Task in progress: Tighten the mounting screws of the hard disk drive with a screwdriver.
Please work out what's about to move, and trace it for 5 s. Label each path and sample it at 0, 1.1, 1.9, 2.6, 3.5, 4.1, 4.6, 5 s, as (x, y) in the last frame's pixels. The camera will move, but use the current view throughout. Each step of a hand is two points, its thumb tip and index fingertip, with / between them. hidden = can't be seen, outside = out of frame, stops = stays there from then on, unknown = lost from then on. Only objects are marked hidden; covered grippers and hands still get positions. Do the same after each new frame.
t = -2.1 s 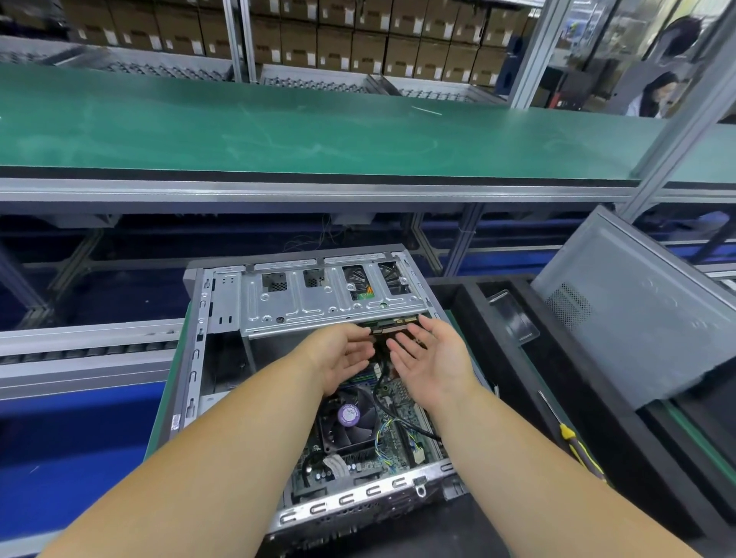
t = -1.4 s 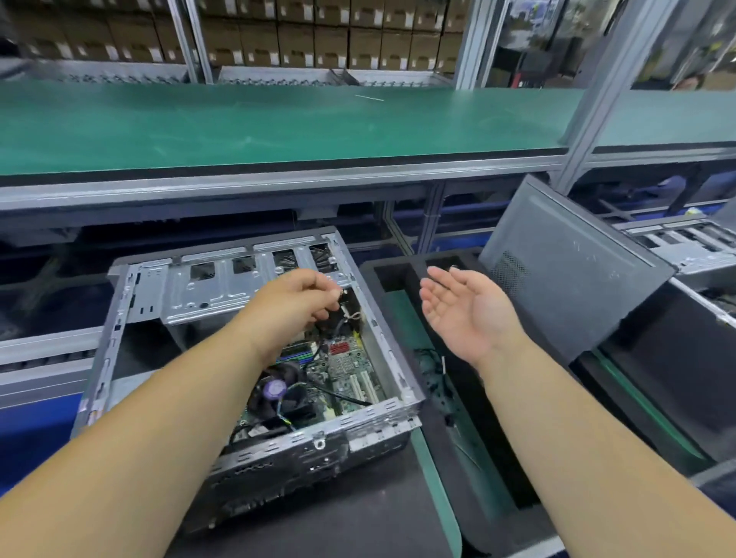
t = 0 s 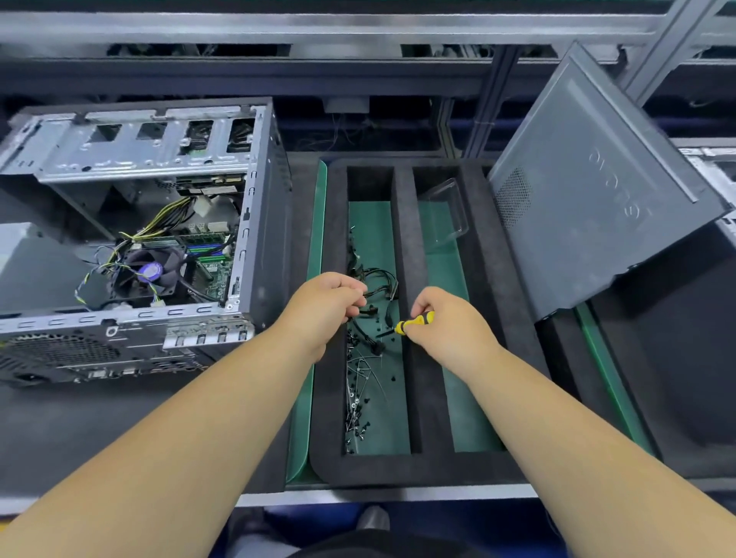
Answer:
yellow and black screwdriver: (407, 326) (379, 368) (438, 275) (382, 366) (480, 230) (474, 151) (187, 91) (38, 60)
small silver screw: hidden hidden hidden hidden (401, 256) (371, 196) (204, 162) (122, 146)
left hand: (351, 293)/(365, 289) (349, 303)/(361, 299) (360, 289)/(376, 287) (353, 310)/(365, 303) (377, 261)/(389, 268) (363, 213)/(371, 205) (221, 182)/(236, 176) (146, 163)/(156, 156)
right hand: (408, 325)/(416, 318) (372, 361)/(375, 351) (448, 257)/(453, 263) (373, 362)/(376, 353) (487, 217)/(490, 227) (491, 147)/(491, 155) (290, 94)/(285, 101) (170, 69)/(169, 75)

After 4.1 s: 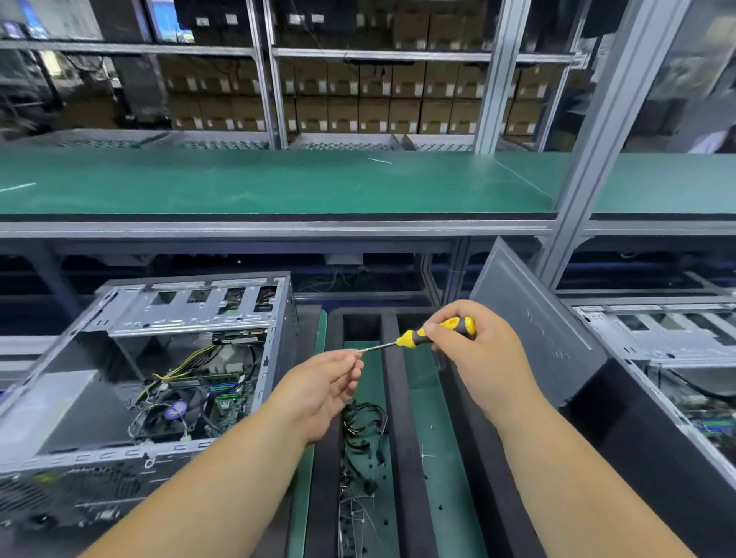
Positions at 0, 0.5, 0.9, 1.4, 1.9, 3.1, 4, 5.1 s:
yellow and black screwdriver: (412, 338) (291, 314) (227, 299) (218, 270) (227, 279) (203, 279) (210, 266) (199, 276)
small silver screw: (360, 352) (250, 331) (196, 320) (184, 291) (193, 307) (189, 314) (185, 303) (190, 308)
left hand: (355, 361)/(361, 355) (255, 341)/(266, 337) (204, 328)/(212, 323) (194, 299)/(214, 305) (197, 333)/(209, 327) (201, 324)/(206, 320) (205, 330)/(209, 340) (215, 339)/(219, 340)
right hand: (431, 326)/(431, 331) (312, 298)/(309, 302) (242, 282)/(242, 286) (226, 250)/(233, 260) (234, 251)/(241, 264) (205, 252)/(207, 255) (211, 243)/(215, 228) (184, 260)/(190, 239)

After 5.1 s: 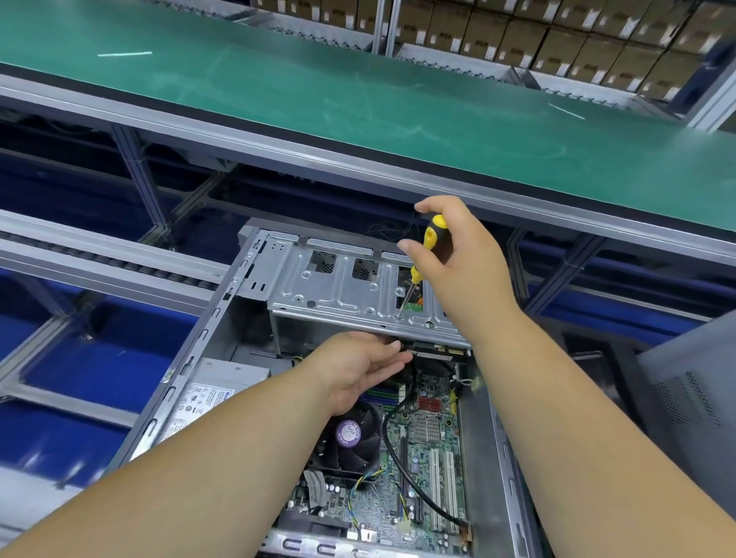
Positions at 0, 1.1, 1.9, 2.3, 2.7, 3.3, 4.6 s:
yellow and black screwdriver: (419, 269) (415, 270) (417, 272) (415, 272) (417, 272) (431, 265) (453, 275)
small silver screw: (399, 314) (400, 315) (400, 315) (399, 314) (398, 314) (401, 314) (396, 332)
left hand: (401, 349)/(389, 340) (398, 352)/(397, 348) (398, 351)/(397, 347) (399, 351)/(401, 346) (400, 350)/(404, 345) (397, 349)/(386, 345) (395, 327)/(408, 345)
right hand: (403, 241)/(416, 209) (421, 226)/(410, 224) (437, 220)/(403, 222) (433, 217)/(403, 223) (417, 227)/(419, 219) (438, 219)/(436, 233) (485, 216)/(466, 227)

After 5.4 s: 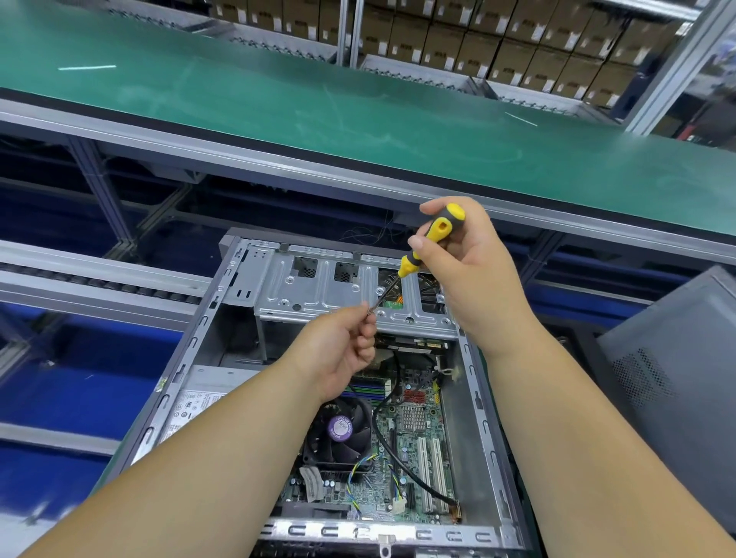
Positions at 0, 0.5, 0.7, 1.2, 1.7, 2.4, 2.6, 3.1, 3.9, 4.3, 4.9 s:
yellow and black screwdriver: (411, 263) (429, 256) (426, 259) (419, 268) (446, 256) (434, 250) (417, 256) (416, 265) (403, 268) (393, 267) (395, 267)
small silver screw: (371, 311) (376, 304) (374, 305) (374, 310) (388, 294) (400, 289) (391, 294) (391, 300) (383, 306) stops
left hand: (368, 307)/(373, 320) (371, 304)/(382, 313) (371, 305)/(380, 315) (368, 307)/(378, 319) (364, 315)/(392, 345) (403, 346)/(400, 346) stops
right hand: (413, 240)/(418, 214) (450, 231)/(456, 210) (445, 233)/(451, 211) (440, 250)/(436, 213) (473, 240)/(482, 208) (449, 223)/(461, 197) (428, 231)/(439, 196) (429, 241)/(439, 206) (408, 245)/(417, 209) (383, 244)/(389, 229) (419, 217)/(389, 215)

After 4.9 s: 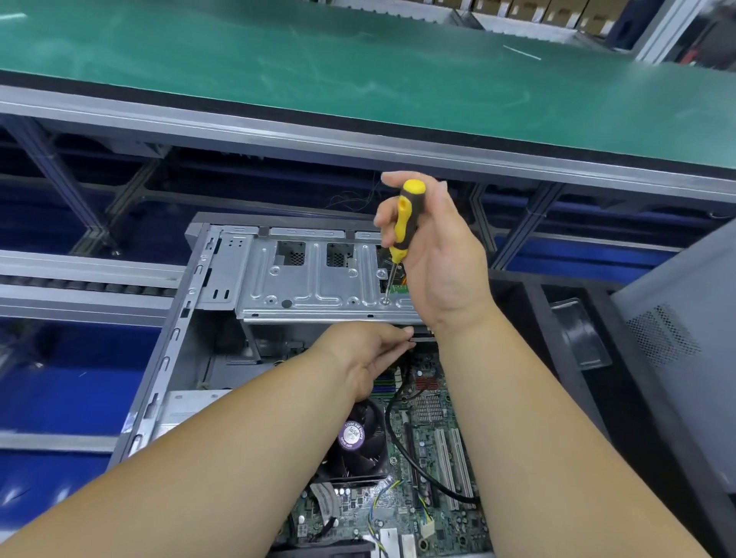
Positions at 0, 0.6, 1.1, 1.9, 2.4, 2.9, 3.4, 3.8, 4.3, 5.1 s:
yellow and black screwdriver: (399, 251) (397, 255) (397, 259) (395, 259) (396, 259) (395, 260) (397, 259) (399, 258) (394, 262) (474, 249)
left hand: (413, 335)/(410, 333) (412, 336)/(408, 333) (412, 336)/(409, 333) (411, 338)/(409, 333) (412, 337)/(409, 333) (413, 336)/(411, 333) (413, 337)/(412, 332) (413, 336)/(409, 332) (414, 337)/(411, 332) (408, 336)/(400, 355)
right hand: (426, 186)/(387, 186) (391, 208)/(392, 199) (389, 215)/(398, 201) (390, 216)/(392, 206) (386, 219)/(397, 206) (388, 217)/(384, 199) (417, 203)/(380, 195) (424, 197)/(384, 189) (398, 214)/(382, 202) (493, 227)/(507, 215)

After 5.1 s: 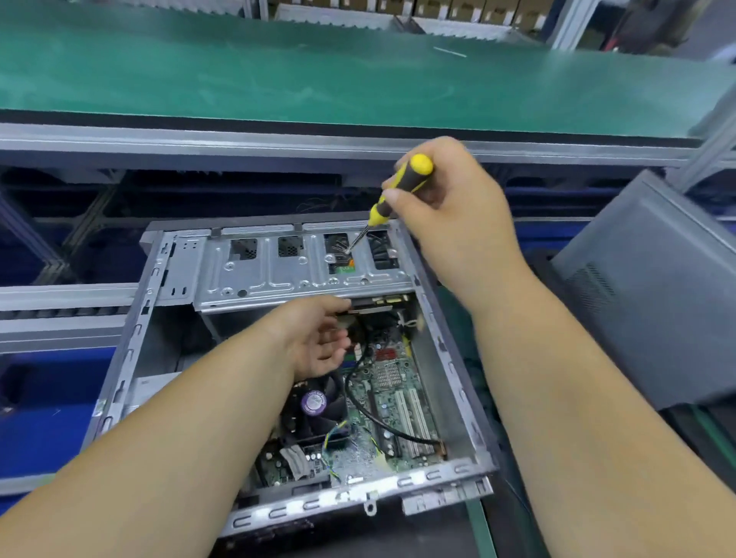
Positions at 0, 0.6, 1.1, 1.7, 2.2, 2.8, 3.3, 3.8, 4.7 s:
yellow and black screwdriver: (379, 214) (624, 331) (616, 381) (554, 419) (525, 436) (539, 443) (518, 444) (577, 421) outside
small silver screw: hidden hidden hidden hidden hidden hidden hidden (550, 451) (651, 378)
left hand: (353, 306)/(348, 324) (489, 303)/(496, 324) (593, 380)/(596, 386) (504, 415)/(509, 416) (475, 430)/(484, 430) (481, 443)/(482, 428) (486, 445)/(484, 429) (490, 442)/(496, 432) (607, 377)/(612, 367)
right hand: (391, 194)/(400, 182) (661, 325)/(673, 319) (625, 369)/(630, 365) (554, 406)/(558, 403) (523, 429)/(524, 423) (538, 434)/(541, 429) (517, 436)/(517, 427) (584, 405)/(589, 407) outside

